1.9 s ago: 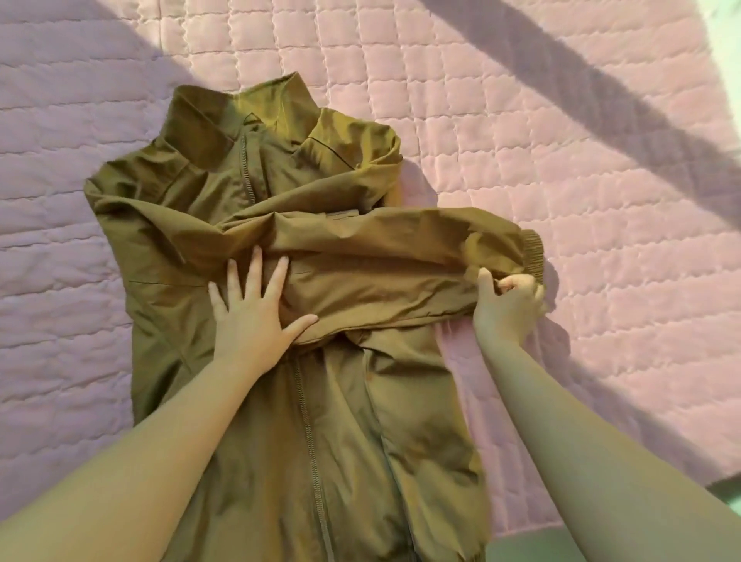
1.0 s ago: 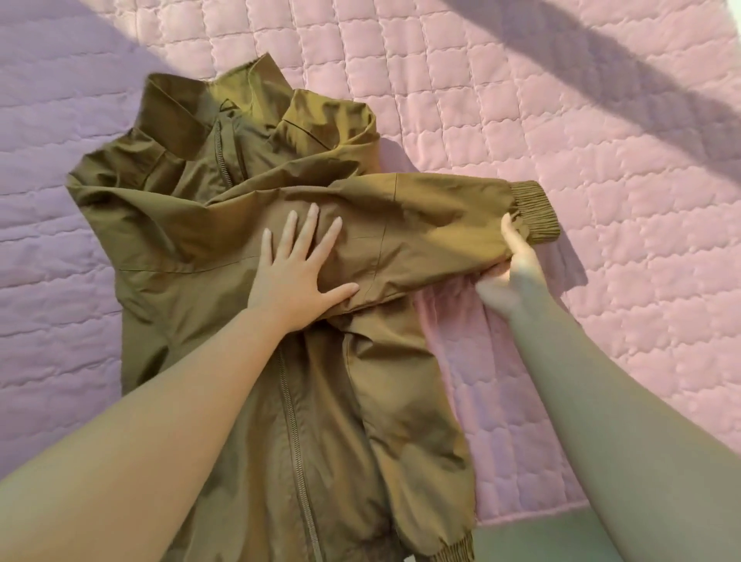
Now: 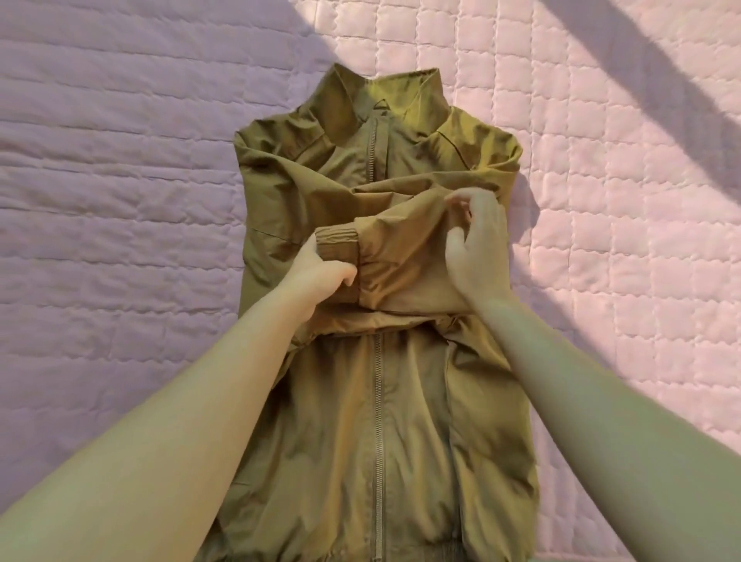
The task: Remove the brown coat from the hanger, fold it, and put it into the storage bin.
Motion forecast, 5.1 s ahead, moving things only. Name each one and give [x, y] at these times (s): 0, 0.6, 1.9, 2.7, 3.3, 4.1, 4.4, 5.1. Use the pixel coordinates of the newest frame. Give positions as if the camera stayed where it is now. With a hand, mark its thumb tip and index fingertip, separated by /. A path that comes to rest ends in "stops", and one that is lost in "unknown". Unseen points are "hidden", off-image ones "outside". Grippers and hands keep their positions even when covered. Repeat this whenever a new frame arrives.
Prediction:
brown coat: [380, 319] [380, 308] [379, 319] [375, 338] [377, 334] [383, 328] [384, 331] [390, 283]
left hand: [350, 279]/[349, 245] [326, 263]/[333, 250] [247, 439]/[237, 417] outside/[293, 530] [239, 524]/[285, 462] [215, 511]/[284, 447] [258, 471]/[277, 438] [267, 366]/[269, 355]
right hand: [461, 233]/[451, 201] [443, 220]/[471, 206] [276, 465]/[277, 416] [285, 518]/[301, 535] [349, 527]/[321, 480] [529, 489]/[465, 454] [496, 482]/[474, 457] [525, 354]/[501, 345]

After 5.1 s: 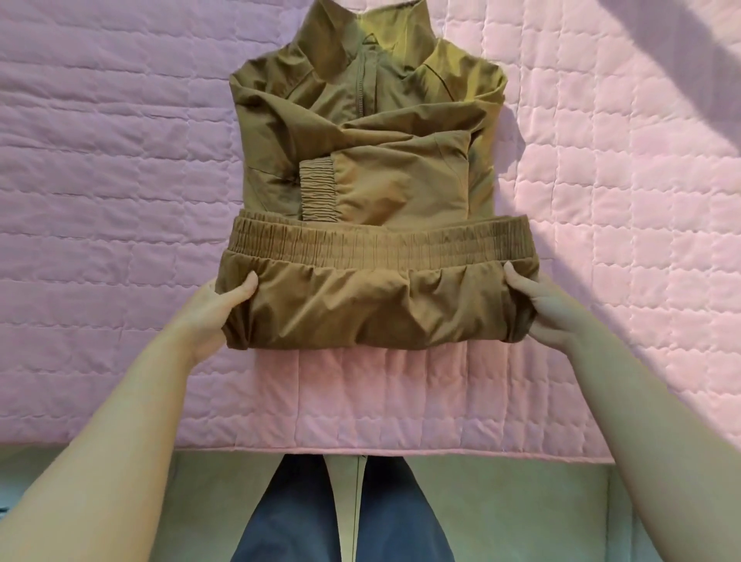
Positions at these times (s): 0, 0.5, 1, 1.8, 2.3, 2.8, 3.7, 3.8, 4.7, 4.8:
brown coat: [376, 203] [366, 176] [372, 180] [364, 175] [363, 177] [362, 179] [357, 218] [360, 221] [355, 234] [341, 245]
left hand: [266, 275]/[269, 272] [263, 191]/[262, 201] [249, 253]/[248, 284] [263, 227]/[290, 195] unknown
right hand: [500, 266]/[480, 264] [487, 205]/[493, 197] [503, 257]/[499, 279] [482, 249]/[457, 206] unknown

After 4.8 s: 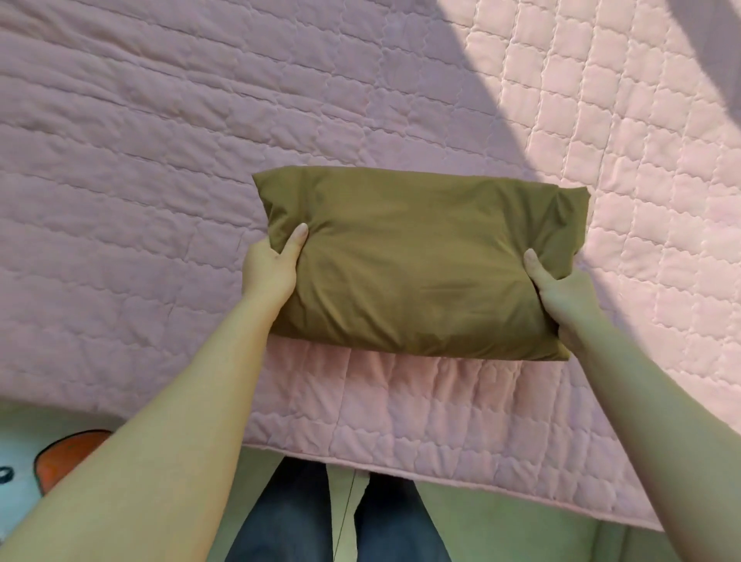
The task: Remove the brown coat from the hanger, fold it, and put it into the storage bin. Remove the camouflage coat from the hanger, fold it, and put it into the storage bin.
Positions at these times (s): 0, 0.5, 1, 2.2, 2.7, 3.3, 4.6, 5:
brown coat: [419, 263] [246, 337] outside [56, 464] [90, 437] [113, 425] hidden hidden
left hand: [299, 222]/[298, 238] [65, 387]/[97, 393] outside [34, 537]/[34, 542] [82, 497]/[64, 503] [139, 470]/[69, 470] unknown
right hand: [528, 250]/[532, 256] [348, 254]/[374, 251] outside [35, 426]/[50, 393] [75, 404]/[79, 378] [124, 389]/[82, 398] unknown

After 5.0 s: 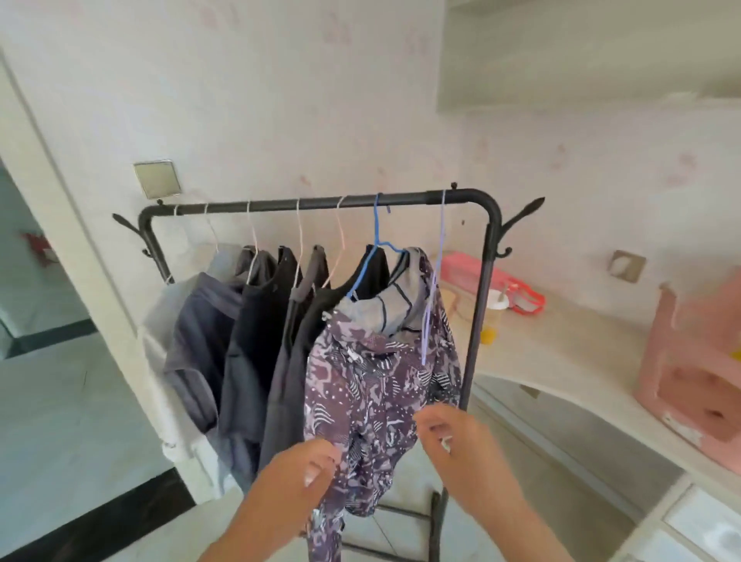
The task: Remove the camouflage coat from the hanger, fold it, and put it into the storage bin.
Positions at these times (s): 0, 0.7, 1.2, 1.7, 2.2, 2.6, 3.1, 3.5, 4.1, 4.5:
camouflage hooded coat: [376, 388] [367, 389] [409, 394] [416, 379] [433, 403] [427, 458] [421, 518] [418, 489] [403, 447] [394, 462]
blue hanger: [376, 255] [376, 255] [393, 259] [427, 249] [430, 250] [431, 319] [452, 402] [472, 422] [451, 377] [455, 353]
left hand: [337, 464]/[347, 465] [322, 316]/[331, 304] [372, 321]/[380, 315] [365, 277]/[369, 267] [389, 273]/[384, 255] [390, 290]/[386, 270] [374, 341]/[381, 349] [369, 327]/[381, 334] [365, 302]/[365, 313] [364, 313]/[369, 324]
right hand: [417, 427]/[406, 424] [352, 279]/[358, 284] [381, 251]/[382, 255] [404, 219]/[409, 234] [409, 202]/[404, 222] [413, 279]/[401, 297] [451, 365]/[438, 388] [476, 398]/[473, 429] [448, 354]/[443, 384] [427, 320]/[416, 330]

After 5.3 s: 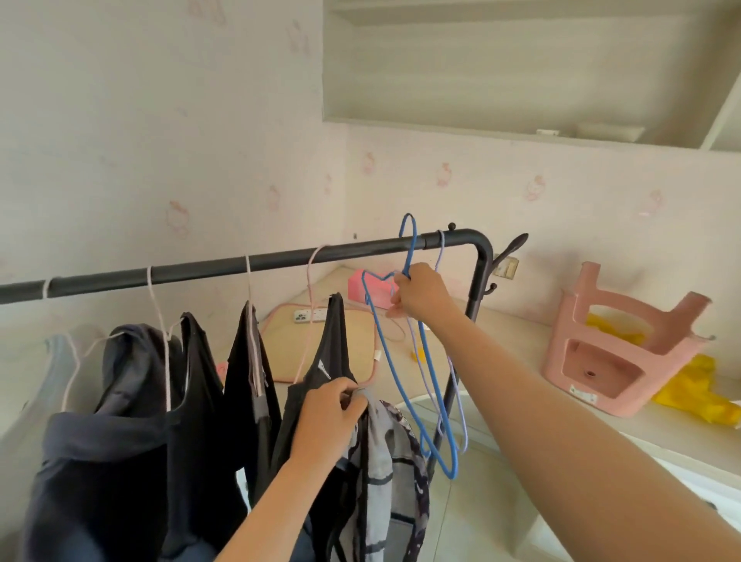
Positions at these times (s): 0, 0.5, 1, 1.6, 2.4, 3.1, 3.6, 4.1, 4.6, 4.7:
camouflage hooded coat: [388, 481] [387, 519] outside outside hidden hidden hidden hidden hidden hidden
blue hanger: [408, 336] [405, 342] [389, 332] [389, 332] hidden hidden hidden hidden hidden hidden
left hand: [361, 390]/[365, 396] [367, 385]/[363, 398] [445, 449]/[439, 460] outside unknown
right hand: [398, 279]/[398, 286] [414, 321]/[410, 306] outside outside unknown

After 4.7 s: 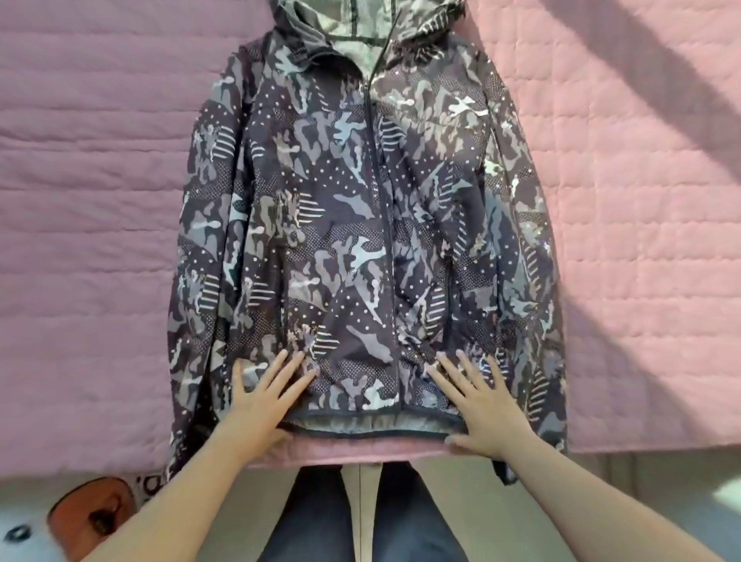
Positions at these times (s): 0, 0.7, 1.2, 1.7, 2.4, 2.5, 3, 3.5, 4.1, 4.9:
camouflage hooded coat: [370, 238] [367, 265] [364, 272] [363, 259] [436, 235] [456, 225] [487, 195] [521, 204] [478, 203] [395, 250]
left hand: [278, 453]/[307, 371] [248, 479]/[258, 436] [280, 491]/[264, 476] [389, 375]/[390, 334] [574, 265]/[566, 254] [587, 249]/[590, 233] [556, 156]/[579, 140] [577, 103]/[581, 82] [601, 212]/[583, 171] [347, 106]/[374, 129]
right hand: [443, 444]/[432, 372] [525, 452]/[510, 408] [498, 442]/[506, 437] [546, 385]/[577, 379] [692, 245]/[703, 259] [726, 207]/outside outside outside outside [388, 165]/[391, 141]

